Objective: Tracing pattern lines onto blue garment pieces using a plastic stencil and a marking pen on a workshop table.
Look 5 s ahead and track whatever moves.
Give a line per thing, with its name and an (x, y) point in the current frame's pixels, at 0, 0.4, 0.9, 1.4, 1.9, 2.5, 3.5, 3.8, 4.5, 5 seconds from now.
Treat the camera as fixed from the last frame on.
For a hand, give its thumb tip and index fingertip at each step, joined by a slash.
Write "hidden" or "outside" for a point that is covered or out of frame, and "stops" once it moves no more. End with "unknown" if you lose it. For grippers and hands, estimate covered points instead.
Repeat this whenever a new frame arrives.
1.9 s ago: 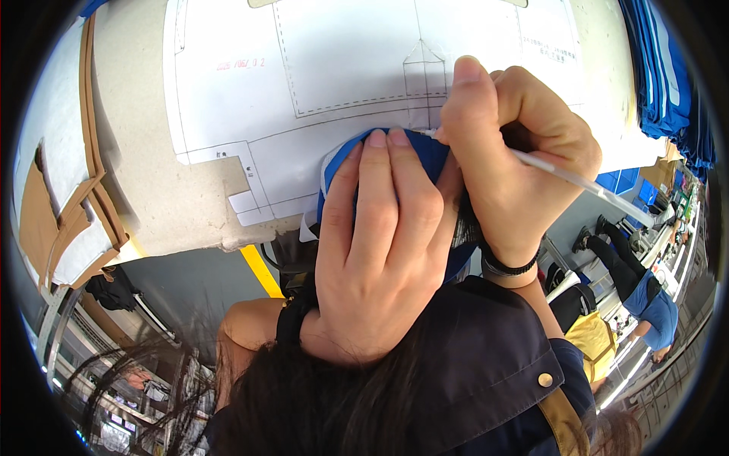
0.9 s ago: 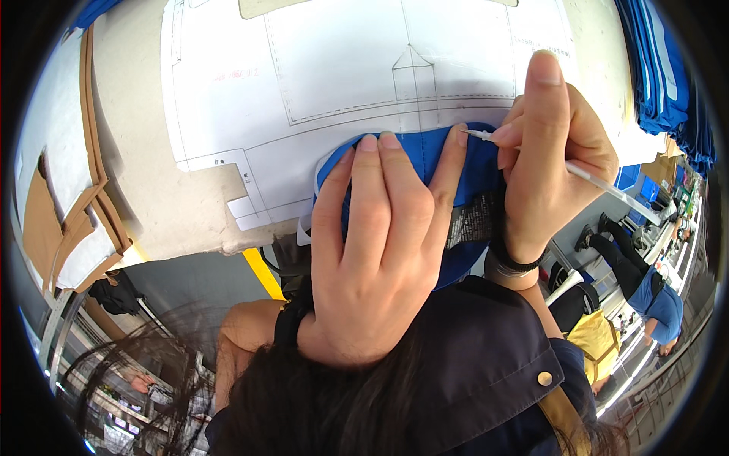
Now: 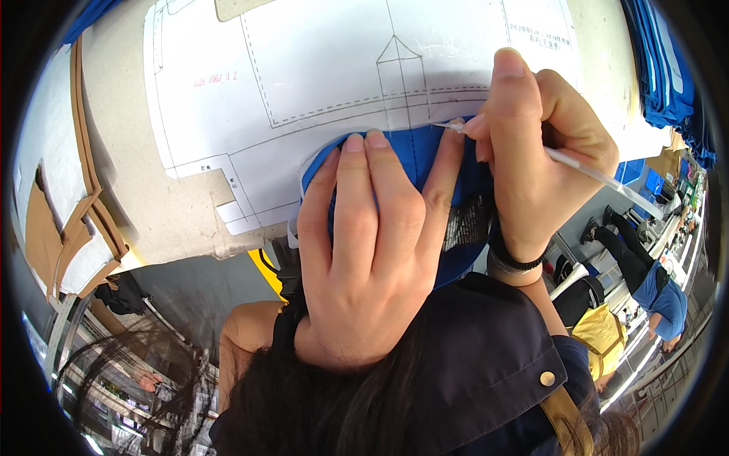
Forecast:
white marking pen: (564, 160) (564, 156) (581, 153) (602, 141) (490, 251) (544, 229) (612, 187) (624, 197) (607, 182) (599, 177)
blue garment piece with gray stripe: (410, 194) (414, 192) (430, 203) (415, 293) (234, 147) (415, 215) hidden hidden hidden hidden
left hand: (460, 224)/(453, 226) (462, 226)/(455, 227) (442, 229)/(429, 233) (384, 251)/(362, 265) (99, 179)/(91, 151) (356, 377)/(275, 100) unknown
right hand: (494, 60)/(491, 127) (494, 57)/(489, 123) (567, 46)/(510, 89) (621, 72)/(591, 46) (410, 225)/(458, 145) (487, 173)/(500, 119) (622, 108)/(644, 63) (628, 129)/(647, 73) (600, 116)/(613, 79) (590, 117)/(600, 79)

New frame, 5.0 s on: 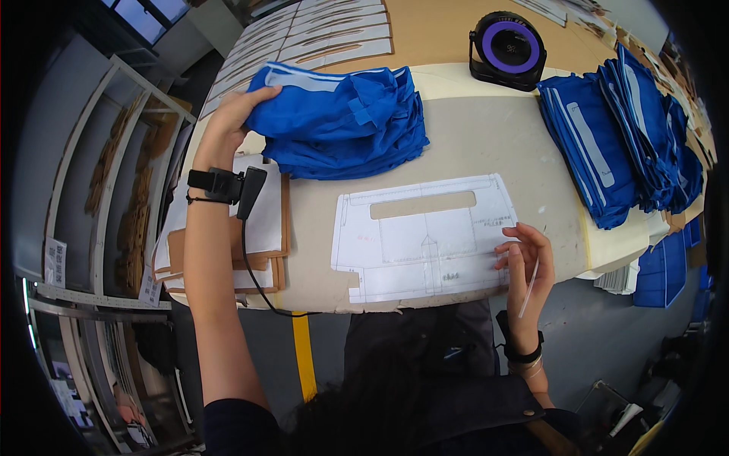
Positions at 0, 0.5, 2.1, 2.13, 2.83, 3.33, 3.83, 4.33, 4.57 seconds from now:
white marking pen: (533, 275) (536, 276) (607, 219) (605, 219) (603, 316) (582, 332) (550, 339) (574, 331) (558, 329)
blue garment piece with gray stripe: (325, 103) (383, 20) (343, 119) stops
blue garment piece with gray stripe: (587, 146) (587, 146) (588, 146) (587, 146) (550, 248) (521, 259) (527, 283) (518, 296) (486, 327)
left hand: (281, 90)/(272, 100) outside (345, 143)/(348, 113) (353, 148)/(358, 119) (509, 245)/(489, 200) (510, 226)/(508, 206) (506, 281)/(519, 266) (495, 275)/(507, 263) (460, 276)/(465, 266)
right hand: (515, 247)/(520, 226) (519, 246)/(522, 226) (596, 202)/(601, 191) (596, 201)/(602, 191) (591, 271)/(607, 265) (553, 307)/(577, 276) (543, 289)/(565, 259) (555, 288)/(556, 273) (532, 281)/(531, 267)

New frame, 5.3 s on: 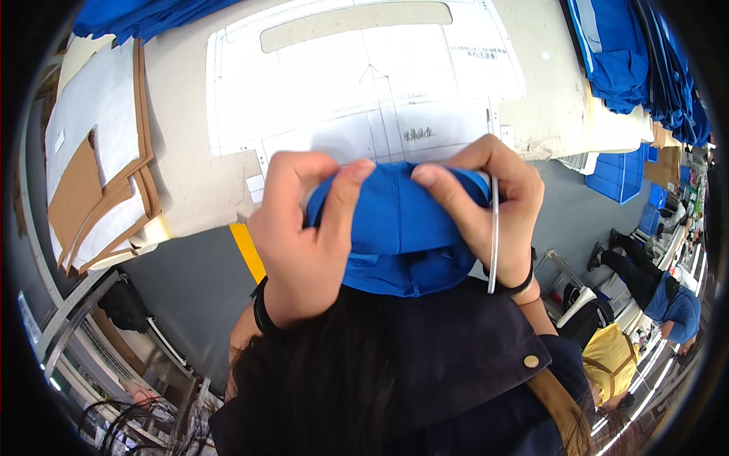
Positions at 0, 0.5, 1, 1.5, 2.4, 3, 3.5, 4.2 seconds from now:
white marking pen: (494, 222) (477, 169) (474, 163) (470, 138) (539, 165) (485, 124) (470, 117) (469, 131)
blue garment piece with gray stripe: (399, 228) (394, 191) (390, 188) (407, 192) (407, 185) (398, 185) (395, 185) (389, 187)
left hand: (359, 163)/(332, 171) (347, 149)/(328, 141) (391, 183)/(404, 160) (383, 170)/(388, 140) (388, 168)/(405, 134) (395, 168)/(413, 137) (387, 173)/(407, 153) (388, 169)/(410, 147)
right hand: (417, 174)/(445, 173) (410, 137)/(441, 147) (411, 135)/(441, 142) (420, 124)/(433, 106) (543, 94)/(465, 66) (451, 68)/(441, 50) (414, 56)/(423, 114) (399, 85)/(417, 124)

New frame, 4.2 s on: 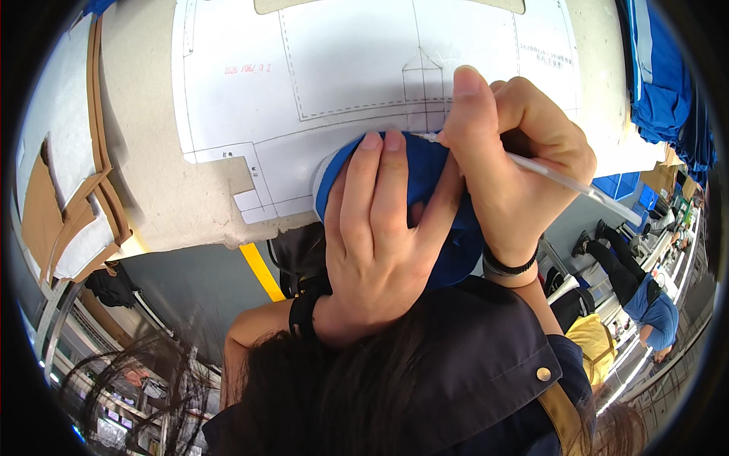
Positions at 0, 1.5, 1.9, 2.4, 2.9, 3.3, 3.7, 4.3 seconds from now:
white marking pen: (535, 168) (550, 176) (558, 171) (555, 166) (559, 164) (570, 162) (574, 167) (526, 272)
blue garment piece with gray stripe: (416, 203) (417, 199) (421, 200) (420, 201) (421, 200) (420, 203) (425, 213) (527, 219)
left hand: (417, 182)/(445, 155) (408, 186)/(447, 152) (399, 185)/(449, 142) (392, 188)/(448, 142) (393, 190)/(449, 140) (393, 185)/(448, 133) (403, 189)/(359, 147) (551, 280)/(550, 263)
right hand: (454, 83)/(468, 139) (488, 78)/(488, 145) (505, 80)/(497, 142) (493, 79)/(491, 137) (501, 76)/(493, 134) (531, 62)/(509, 113) (562, 81)/(527, 103) (522, 251)/(545, 216)

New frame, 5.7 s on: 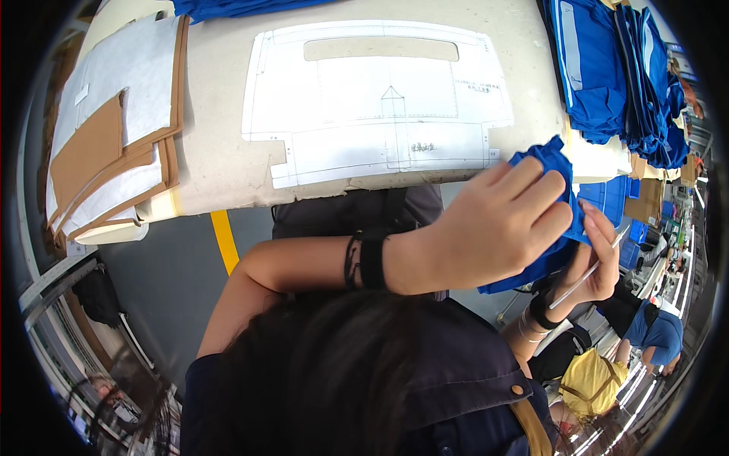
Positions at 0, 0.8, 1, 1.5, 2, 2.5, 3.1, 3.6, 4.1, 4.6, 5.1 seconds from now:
white marking pen: (590, 269) (507, 178) (490, 174) (472, 169) (466, 164) (466, 158) (462, 154) (475, 162) (482, 165) (496, 163) (471, 145)
blue garment piece with gray stripe: (541, 217) (414, 220) (407, 217) (405, 210) (401, 198) (402, 195) (404, 193) (401, 192) stops
left hand: (540, 224)/(548, 215) (363, 137)/(352, 150) (360, 140)/(349, 150) (376, 157)/(354, 157) (367, 142)/(354, 138) (364, 143)/(356, 132) (386, 191)/(387, 153) (387, 191)/(410, 148) (390, 186)/(416, 146) (390, 185)/(415, 149) (389, 183)/(409, 153)
right hand: (585, 227)/(587, 220) (442, 150)/(435, 135) (426, 155)/(432, 145) (414, 151)/(431, 146) (419, 148)/(431, 142) (415, 146)/(433, 140) (416, 145)/(433, 136) (437, 145)/(439, 133) (447, 145)/(445, 130) (441, 101)/(437, 125) (403, 97)/(425, 137)

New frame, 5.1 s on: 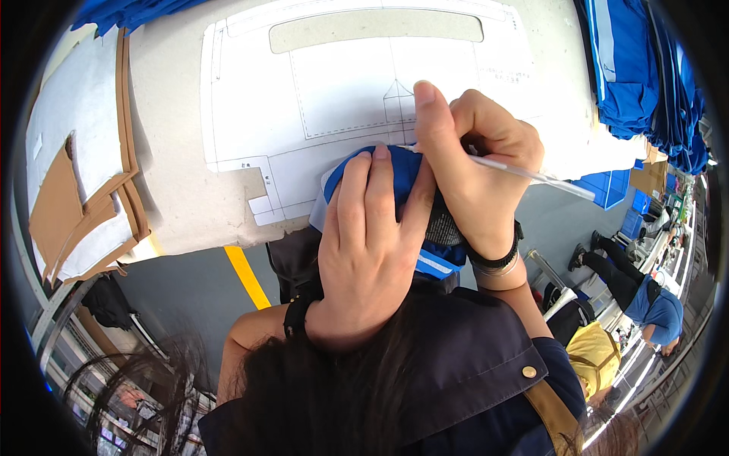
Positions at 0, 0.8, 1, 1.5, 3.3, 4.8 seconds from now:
white marking pen: (501, 166) (492, 161) (492, 160) (494, 156) (515, 154) (592, 193)
blue garment piece with gray stripe: (402, 209) (401, 215) (401, 209) (401, 209) (404, 213) (397, 257)
left hand: (394, 197)/(418, 160) (398, 204)/(417, 166) (398, 199)/(415, 159) (398, 200)/(416, 160) (389, 202)/(424, 164) (326, 199)/(285, 241)

